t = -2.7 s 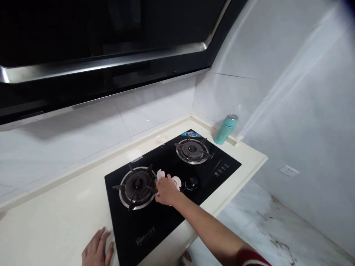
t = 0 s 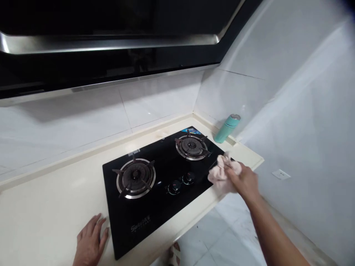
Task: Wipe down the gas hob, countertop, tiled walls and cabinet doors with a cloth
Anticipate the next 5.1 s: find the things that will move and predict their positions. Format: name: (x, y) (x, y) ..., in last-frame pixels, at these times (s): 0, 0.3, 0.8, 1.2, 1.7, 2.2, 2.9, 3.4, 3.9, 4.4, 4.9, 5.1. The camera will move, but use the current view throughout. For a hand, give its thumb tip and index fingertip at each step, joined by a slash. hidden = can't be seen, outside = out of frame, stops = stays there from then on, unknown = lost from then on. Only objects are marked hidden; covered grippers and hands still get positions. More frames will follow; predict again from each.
pale pink cloth: (223, 174) (203, 165) (176, 227) (172, 222) (168, 217) outside outside outside outside (135, 239) outside (148, 258)
left hand: (105, 230)/(105, 219) (105, 229)/(105, 219) (105, 229)/(105, 219) (106, 229)/(106, 220) (109, 230)/(110, 220) outside outside outside outside outside outside outside
right hand: (224, 168)/(226, 165) (195, 172)/(196, 166) (181, 225)/(178, 218) unknown

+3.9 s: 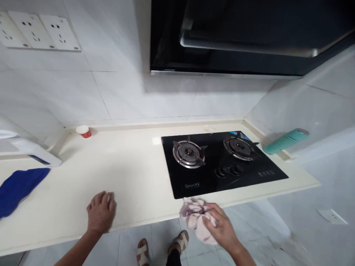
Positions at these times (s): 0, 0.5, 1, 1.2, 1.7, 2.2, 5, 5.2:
pale pink cloth: (198, 218) (186, 190) (161, 225) (200, 202) (143, 221) (157, 196) (265, 184) (223, 191)
left hand: (111, 199)/(111, 194) (112, 199)/(111, 194) (112, 200)/(112, 194) (112, 201)/(112, 194) (112, 200)/(112, 194) (112, 201)/(112, 195) (160, 189)/(153, 183) (150, 200)/(145, 193)
right hand: (206, 214)/(204, 211) (181, 191)/(182, 184) (165, 216)/(162, 218) (202, 197)/(201, 200) (139, 222)/(140, 217) (167, 192)/(171, 177) (262, 182)/(271, 185) (218, 194)/(226, 191)

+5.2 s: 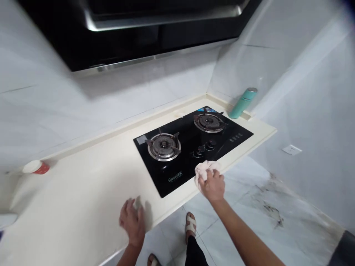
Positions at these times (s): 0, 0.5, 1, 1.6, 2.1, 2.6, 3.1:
pale pink cloth: (205, 172) (100, 261) (120, 232) (139, 204) (139, 171) (144, 197) (139, 194)
left hand: (136, 215)/(130, 210) outside unknown
right hand: (202, 177)/(208, 172) outside/(99, 258) (127, 219)/(127, 206) (168, 186)/(168, 177) (168, 187)/(169, 178) (169, 188)/(171, 178) (170, 189)/(172, 178)

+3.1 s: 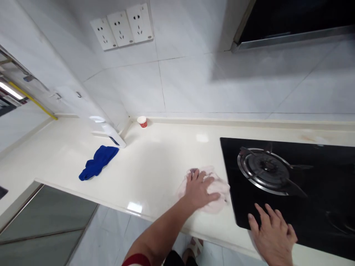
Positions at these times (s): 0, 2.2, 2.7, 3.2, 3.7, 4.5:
pale pink cloth: (208, 190) (106, 201) (120, 178) (146, 144) (195, 141) (205, 200)
left hand: (218, 198)/(212, 180) (99, 210)/(105, 192) (120, 177)/(120, 167) (148, 142)/(146, 136) (203, 141)/(199, 134) (212, 214)/(219, 198)

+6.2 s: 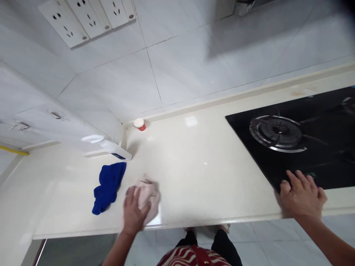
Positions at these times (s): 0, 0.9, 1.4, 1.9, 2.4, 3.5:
pale pink cloth: (146, 199) (206, 208) (312, 209) (315, 194) (317, 180) (225, 124)
left hand: (148, 203)/(141, 190) (207, 223)/(211, 207) (316, 227)/(342, 213) unknown
right hand: (287, 181)/(289, 171) (306, 181)/(294, 176) outside outside (297, 173)/(310, 157) (217, 118)/(221, 110)

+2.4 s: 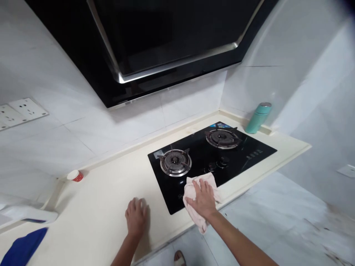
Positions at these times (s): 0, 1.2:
pale pink cloth: (200, 198) (151, 164)
right hand: (189, 196)/(195, 181) (144, 160)/(148, 153)

